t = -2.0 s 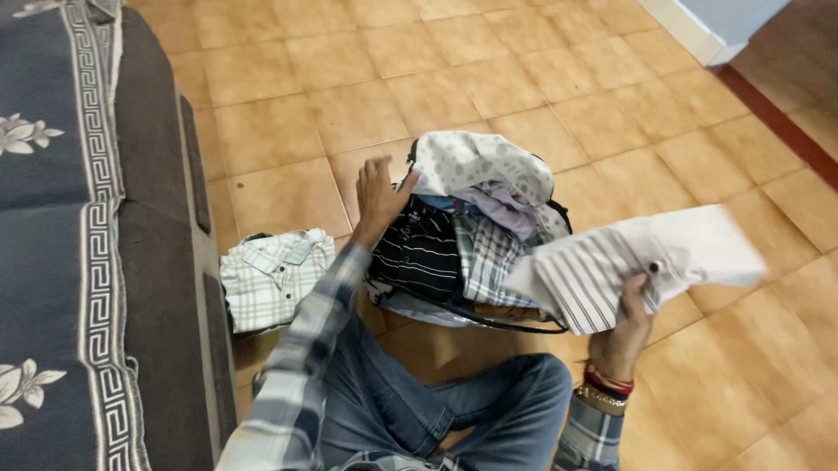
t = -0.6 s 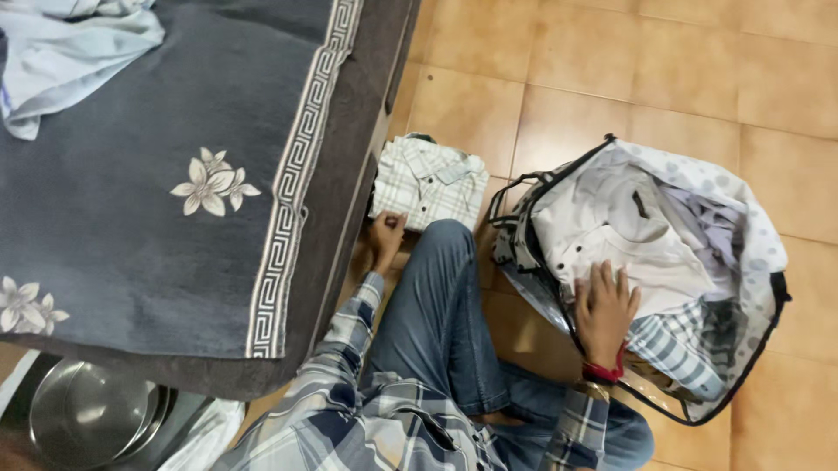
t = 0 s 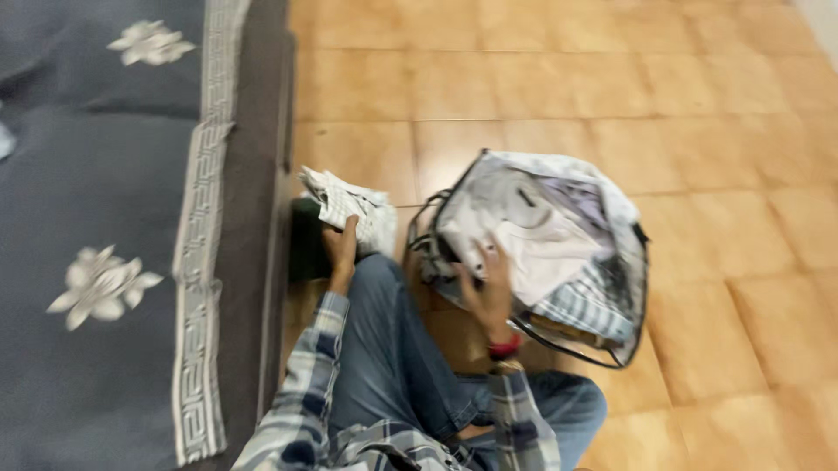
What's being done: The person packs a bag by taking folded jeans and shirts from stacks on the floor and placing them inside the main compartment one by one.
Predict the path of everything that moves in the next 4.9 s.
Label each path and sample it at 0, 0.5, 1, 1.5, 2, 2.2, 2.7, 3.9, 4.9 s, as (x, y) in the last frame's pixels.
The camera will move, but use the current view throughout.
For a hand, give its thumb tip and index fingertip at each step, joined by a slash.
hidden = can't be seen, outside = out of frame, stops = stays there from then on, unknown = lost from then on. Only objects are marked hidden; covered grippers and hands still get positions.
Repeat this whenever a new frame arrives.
cream plaid shirt: (351, 213) (584, 203) (626, 210) (526, 225) (511, 218) (511, 218) (511, 218) (511, 218) hidden
dark green shirt: (308, 239) (308, 239) (308, 239) (308, 239) (308, 239) (308, 239) (330, 210) (743, 211) (532, 237)
polka-dot storage bag: (534, 255) (534, 255) (539, 264) (541, 256) (523, 240) (523, 240) (523, 240) (530, 248) (547, 256)
left hand: (355, 216)/(345, 210) (567, 302)/(569, 278) (472, 189)/(460, 189) (474, 171)/(474, 170) (394, 209)/(385, 193) (311, 251)/(299, 257) (327, 218)/(312, 222) (534, 337)/(532, 327) (464, 246)/(467, 248)
right hand: (459, 267)/(474, 240) (559, 275)/(569, 257) (569, 264)/(593, 234) (471, 237)/(481, 203) (450, 238)/(455, 206) (448, 238)/(452, 210) (447, 233)/(455, 207) (649, 274)/(655, 246) (473, 238)/(484, 205)

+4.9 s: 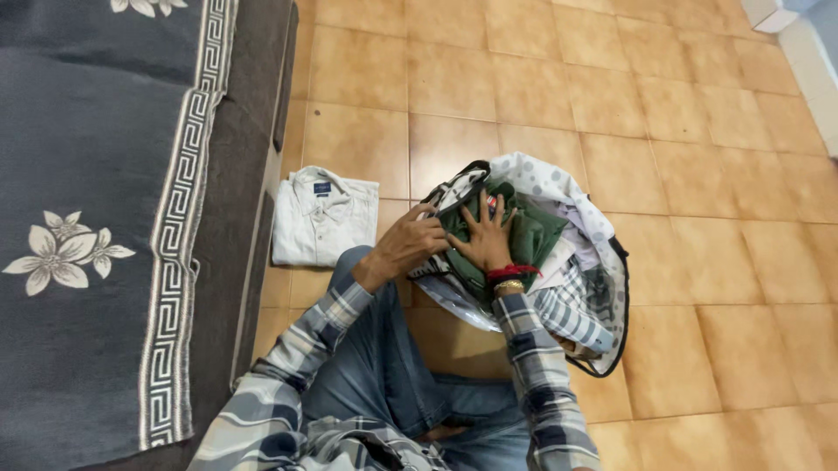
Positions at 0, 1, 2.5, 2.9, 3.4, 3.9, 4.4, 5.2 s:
dark green shirt: (508, 242) (496, 228) stops
white shirt with navy label: (325, 220) (330, 201) (561, 250) (563, 259) (567, 264) (567, 264) (567, 264) hidden
polka-dot storage bag: (521, 262) (520, 247) (520, 247) (530, 253) (556, 247) (556, 245) (574, 249) (543, 271)
left hand: (439, 246)/(443, 249) (322, 213)/(319, 195) (495, 130)/(478, 140) (499, 148)/(478, 155) (577, 145)/(589, 136) (574, 176)/(573, 103) (619, 169)/(621, 146) (523, 216)/(545, 194)
right hand: (449, 239)/(462, 206) (464, 222)/(477, 206) (511, 303)/(534, 261) (513, 303)/(515, 271) (536, 247)/(555, 228) (639, 215)/(637, 217) (713, 237)/(713, 242) (654, 298)/(668, 293)

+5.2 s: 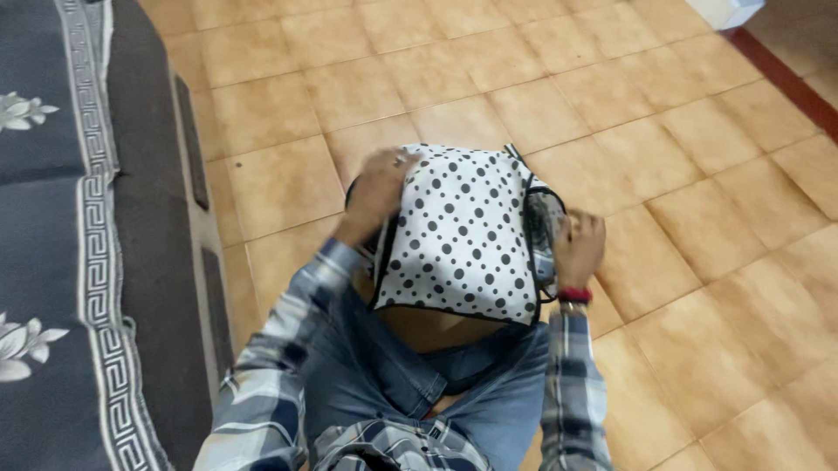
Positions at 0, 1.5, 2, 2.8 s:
polka-dot storage bag: (456, 235) (436, 218) (439, 215) (441, 228)
left hand: (413, 194)/(423, 165) (439, 200)/(430, 162) (426, 196)/(426, 167) (436, 210)/(435, 192)
right hand: (560, 219)/(570, 209) (460, 201)/(478, 176) (451, 200)/(464, 178) (501, 219)/(504, 211)

